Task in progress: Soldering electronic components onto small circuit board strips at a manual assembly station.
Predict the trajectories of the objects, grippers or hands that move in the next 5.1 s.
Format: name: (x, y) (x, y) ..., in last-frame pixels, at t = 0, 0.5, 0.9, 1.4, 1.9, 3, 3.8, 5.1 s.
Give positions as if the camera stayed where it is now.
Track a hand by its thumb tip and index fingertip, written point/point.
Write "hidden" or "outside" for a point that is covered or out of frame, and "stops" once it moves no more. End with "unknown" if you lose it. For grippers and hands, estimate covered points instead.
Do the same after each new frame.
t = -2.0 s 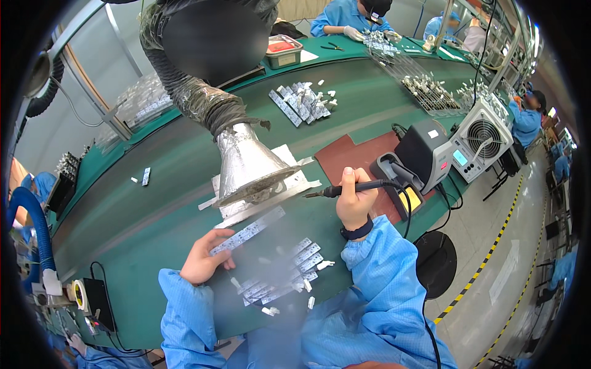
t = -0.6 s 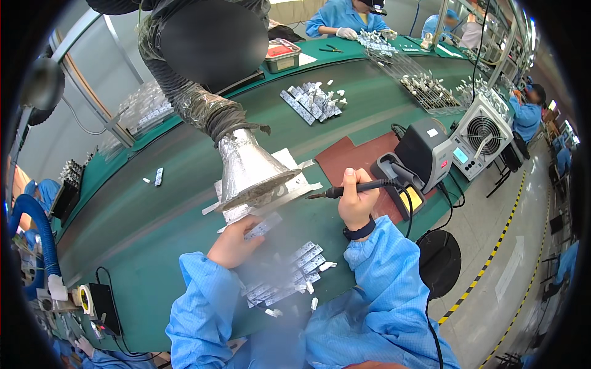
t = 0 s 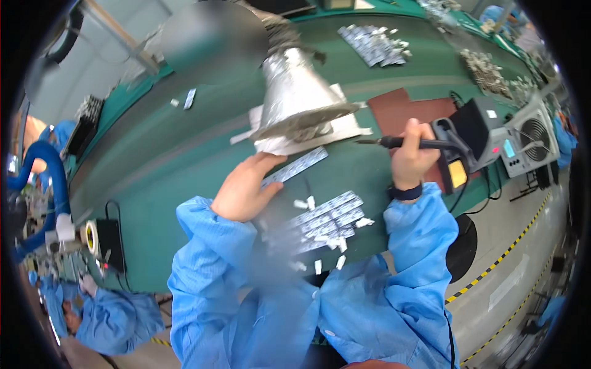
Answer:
black soldering iron: (395, 142) (391, 146) (406, 140) (409, 149) (416, 153) (399, 159) (400, 150) (383, 159)
long circuit board strip with three leads: (294, 169) (281, 179) (281, 178) (282, 177) (283, 177) (281, 178) (284, 177) (285, 181)
left hand: (277, 187)/(280, 162) (253, 206)/(250, 188) (255, 203)/(252, 187) (255, 203)/(253, 188) (254, 203)/(252, 188) (252, 204)/(251, 187) (257, 201)/(254, 180) (264, 204)/(260, 187)
right hand: (412, 120)/(404, 140) (409, 123)/(403, 144) (432, 122)/(418, 133) (461, 276)/(434, 153) (474, 359)/(456, 172) (431, 242)/(423, 155) (435, 161)/(413, 141) (423, 145)/(395, 155)

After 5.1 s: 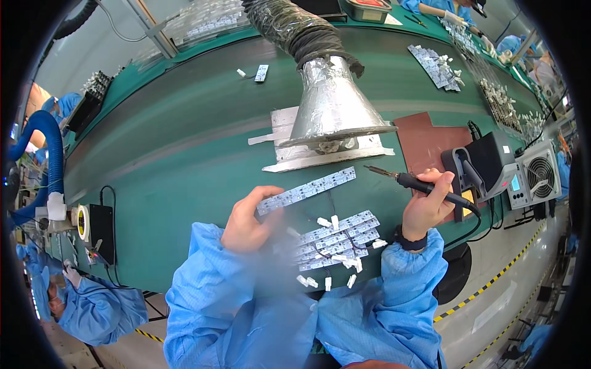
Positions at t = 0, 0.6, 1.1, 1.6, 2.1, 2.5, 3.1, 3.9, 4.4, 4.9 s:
long circuit board strip with three leads: (307, 190) (305, 190) (305, 190) (305, 190) (305, 190) (305, 190) (305, 190) (301, 195) (312, 202) hidden
short circuit board with one lead: (261, 73) (261, 73) (257, 71) (198, 159) (222, 190) stops
left hand: (281, 211)/(280, 192) (255, 131)/(249, 122) (256, 79)/(249, 74) (184, 148)/(184, 134) (227, 192)/(220, 172) (228, 191)/(222, 179) (251, 207)/(247, 184) (259, 210)/(260, 197) (265, 220)/(266, 201) unknown
right hand: (450, 175)/(422, 180) (442, 172)/(415, 179) (428, 167)/(404, 178) stops

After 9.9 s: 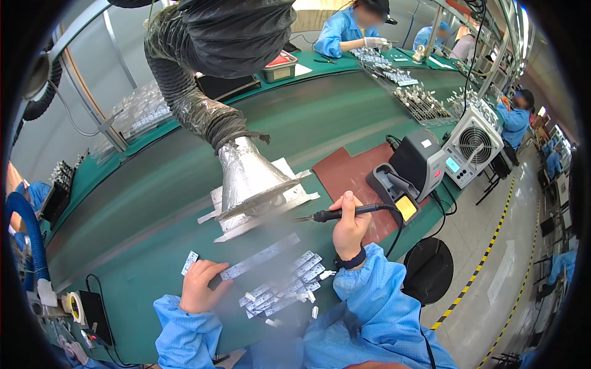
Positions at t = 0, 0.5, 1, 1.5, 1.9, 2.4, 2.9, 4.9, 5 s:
black soldering iron: (329, 213) (337, 209) (340, 211) (341, 210) (344, 208) (345, 208) (335, 210) (272, 237) (272, 239)
short circuit board with one lead: (190, 262) (190, 262) (190, 262) (190, 262) (192, 261) (191, 266) (191, 259) hidden (245, 242)
left hand: (228, 282)/(224, 266) (232, 281)/(228, 262) (231, 286)/(227, 272) (231, 287)/(226, 271) (207, 284)/(198, 256) (198, 277)/(188, 257) (197, 263)/(191, 252) unknown

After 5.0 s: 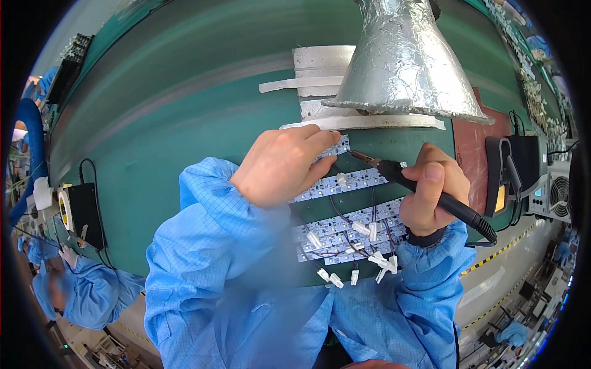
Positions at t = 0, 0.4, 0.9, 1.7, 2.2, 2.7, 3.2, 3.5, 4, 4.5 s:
black soldering iron: (395, 173) (400, 175) (438, 175) hidden hidden hidden hidden hidden hidden hidden
short circuit board with one lead: (331, 148) (331, 148) (330, 149) (310, 144) stops
right hand: (430, 168)/(414, 172) (433, 167)/(418, 176) (480, 172)/(448, 180) (467, 137)/(445, 156) (460, 134)/(438, 151) (461, 137)/(438, 152) (470, 139)/(446, 155) (466, 136)/(443, 151) stops

